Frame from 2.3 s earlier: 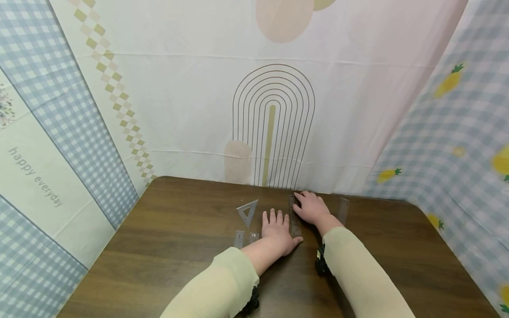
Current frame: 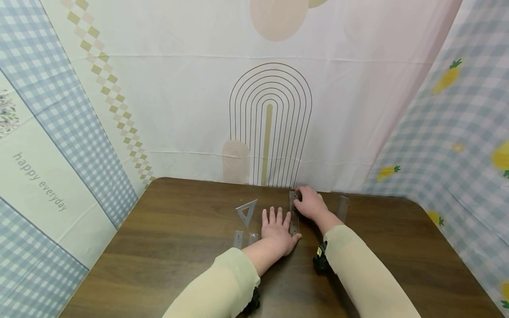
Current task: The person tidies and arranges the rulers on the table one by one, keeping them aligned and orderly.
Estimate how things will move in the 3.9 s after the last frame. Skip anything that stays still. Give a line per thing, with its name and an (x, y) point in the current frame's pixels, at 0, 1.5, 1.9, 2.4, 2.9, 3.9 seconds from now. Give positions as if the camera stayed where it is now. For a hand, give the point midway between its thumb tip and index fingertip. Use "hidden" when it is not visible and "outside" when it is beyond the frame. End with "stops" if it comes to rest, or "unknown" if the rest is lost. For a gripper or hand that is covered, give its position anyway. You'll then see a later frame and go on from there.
clear ruler with dark patterns: (294, 213) (294, 211) (295, 212) (294, 216) (294, 222) (287, 239)
right hand: (297, 194) (300, 191) (301, 192) (301, 194) (301, 200) (292, 215)

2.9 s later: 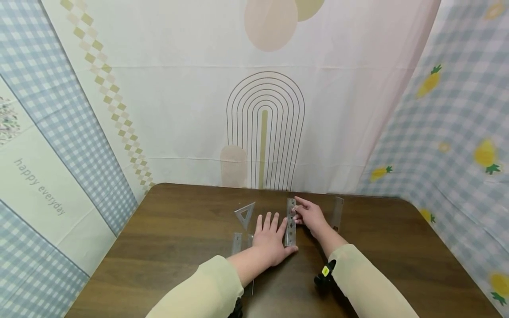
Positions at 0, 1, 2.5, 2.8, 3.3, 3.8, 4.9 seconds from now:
clear ruler with dark patterns: (291, 222) (284, 239) (273, 259) (270, 260) stops
left hand: (294, 232) (287, 248) (278, 271) (275, 273) (274, 272) unknown
right hand: (297, 201) (289, 216) (278, 232) (275, 234) (272, 234) (270, 238) (271, 239)

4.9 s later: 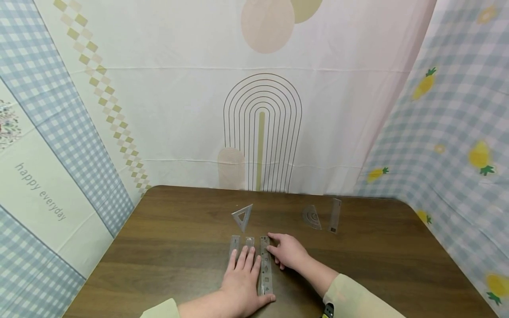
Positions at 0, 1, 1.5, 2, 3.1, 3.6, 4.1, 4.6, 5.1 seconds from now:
clear ruler with dark patterns: (266, 264) (265, 244) stops
left hand: (270, 275) (282, 266) (293, 253) (297, 243) (315, 233) (329, 232) unknown
right hand: (269, 241) (279, 232) (294, 227) (309, 225) (326, 214) (333, 212) (337, 209) (338, 205) (336, 200)

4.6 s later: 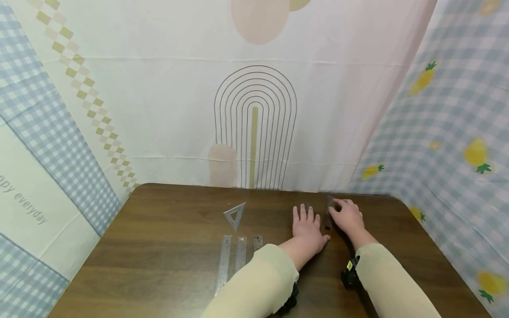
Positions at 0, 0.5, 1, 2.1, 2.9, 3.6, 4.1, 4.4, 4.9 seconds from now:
right hand: (333, 203) (331, 198) (334, 198) (335, 198) (338, 195) (341, 193) stops

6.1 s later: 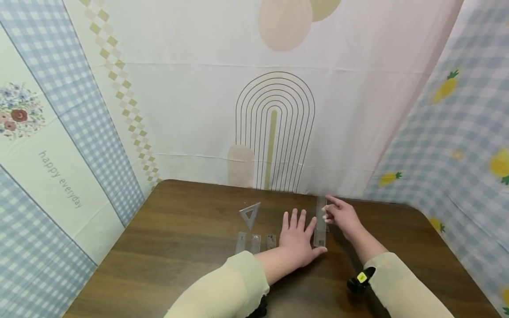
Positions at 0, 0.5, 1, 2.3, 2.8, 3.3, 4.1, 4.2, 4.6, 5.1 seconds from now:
clear ruler with black end label: (321, 222) (309, 228) (301, 238) (290, 259) (289, 261) stops
left hand: (323, 232) (312, 239) unknown
right hand: (328, 200) (317, 205) (308, 215) (295, 233) (292, 235) (291, 237) (289, 240) stops

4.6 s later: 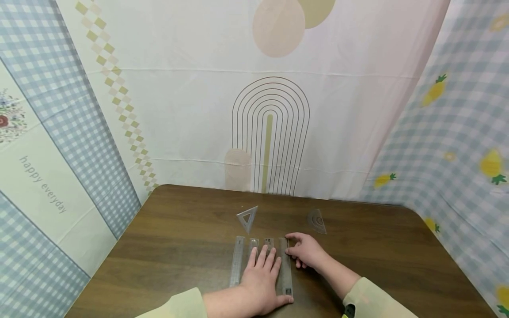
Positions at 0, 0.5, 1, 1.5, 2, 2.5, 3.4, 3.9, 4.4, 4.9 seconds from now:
right hand: (287, 244) (288, 244) (287, 244) (287, 243) (287, 242) (285, 235) (274, 223) (267, 217) (260, 217) (259, 213)

